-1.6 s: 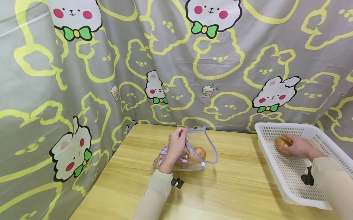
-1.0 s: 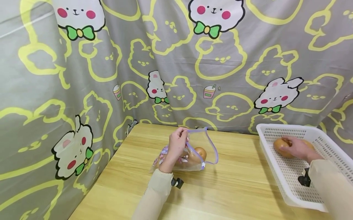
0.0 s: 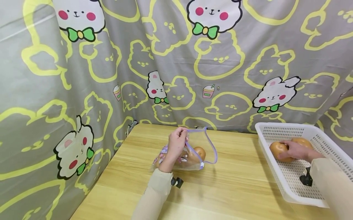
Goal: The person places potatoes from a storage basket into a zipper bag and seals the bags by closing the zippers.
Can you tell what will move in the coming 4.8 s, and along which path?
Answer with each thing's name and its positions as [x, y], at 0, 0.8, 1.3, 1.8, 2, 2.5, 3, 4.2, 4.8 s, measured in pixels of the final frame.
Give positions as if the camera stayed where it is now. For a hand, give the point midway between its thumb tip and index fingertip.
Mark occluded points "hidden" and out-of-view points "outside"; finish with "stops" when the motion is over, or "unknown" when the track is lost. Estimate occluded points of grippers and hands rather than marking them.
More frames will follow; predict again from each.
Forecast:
brown potato: [281, 151] [282, 145] [277, 139] [263, 137] [259, 138] [244, 141] [231, 143] [216, 147] [205, 148]
right hand: [281, 151] [283, 144] [278, 139] [263, 136] [258, 137] [243, 140] [230, 143] [216, 148] [205, 149]

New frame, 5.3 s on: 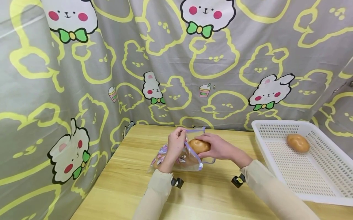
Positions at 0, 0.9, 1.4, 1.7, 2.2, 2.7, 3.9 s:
brown potato: [199, 147] [196, 150] [194, 152] [193, 153] [193, 155] [191, 158] [188, 159]
right hand: [196, 149] [195, 149] [196, 151] [196, 153] [197, 154] [201, 155] [259, 132]

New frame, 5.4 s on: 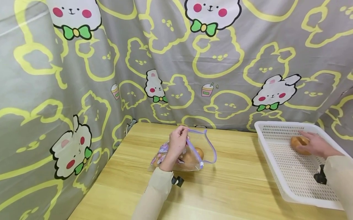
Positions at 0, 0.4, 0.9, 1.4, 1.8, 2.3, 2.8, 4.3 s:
brown potato: [301, 145] [299, 145] [294, 144] [292, 150] [289, 151] [279, 145] [277, 142] [229, 145]
right hand: [301, 139] [298, 142] [296, 143] [293, 150] [289, 150] [280, 144] [278, 143] [230, 145]

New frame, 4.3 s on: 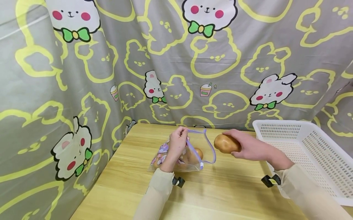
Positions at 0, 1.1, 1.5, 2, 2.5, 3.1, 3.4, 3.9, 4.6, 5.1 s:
clear printed zipper bag with purple seal: [185, 153] [184, 154] [184, 154] [183, 154] [184, 154] [184, 154] [184, 154] [186, 153] [193, 148] [197, 149]
brown potato: [227, 144] [203, 145] [200, 144] [197, 146] [193, 146] [192, 145] [192, 145] hidden hidden hidden
left hand: [189, 131] [189, 131] [190, 131] [190, 131] [190, 131] [190, 131] [189, 130] [189, 128] [185, 125] [180, 121]
right hand: [228, 144] [204, 144] [202, 143] [199, 144] [200, 145] [202, 145] [202, 153] [201, 163] [215, 140] [220, 132]

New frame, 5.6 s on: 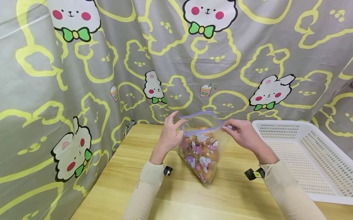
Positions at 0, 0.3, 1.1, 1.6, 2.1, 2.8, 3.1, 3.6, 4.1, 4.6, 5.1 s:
left hand: [184, 126] [179, 129] [179, 125] [170, 120] [174, 120] [218, 119] [228, 119] [237, 120] [235, 121] [235, 122] [228, 122]
right hand: [224, 130] [230, 125] [234, 129] [237, 129] [237, 126] [240, 122] stops

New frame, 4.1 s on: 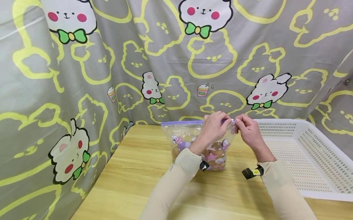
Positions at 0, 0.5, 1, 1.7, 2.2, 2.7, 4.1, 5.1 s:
clear printed zipper bag with purple seal: [200, 145] [200, 146] [200, 145] [201, 145] [202, 146] [203, 147] [203, 151] [201, 154]
left hand: [232, 121] [232, 121] [225, 121] [220, 122] [203, 123] [187, 124] [174, 117] [179, 135]
right hand: [237, 121] [236, 122] [237, 122] [238, 125] [239, 126] [240, 127] [238, 122] [219, 136]

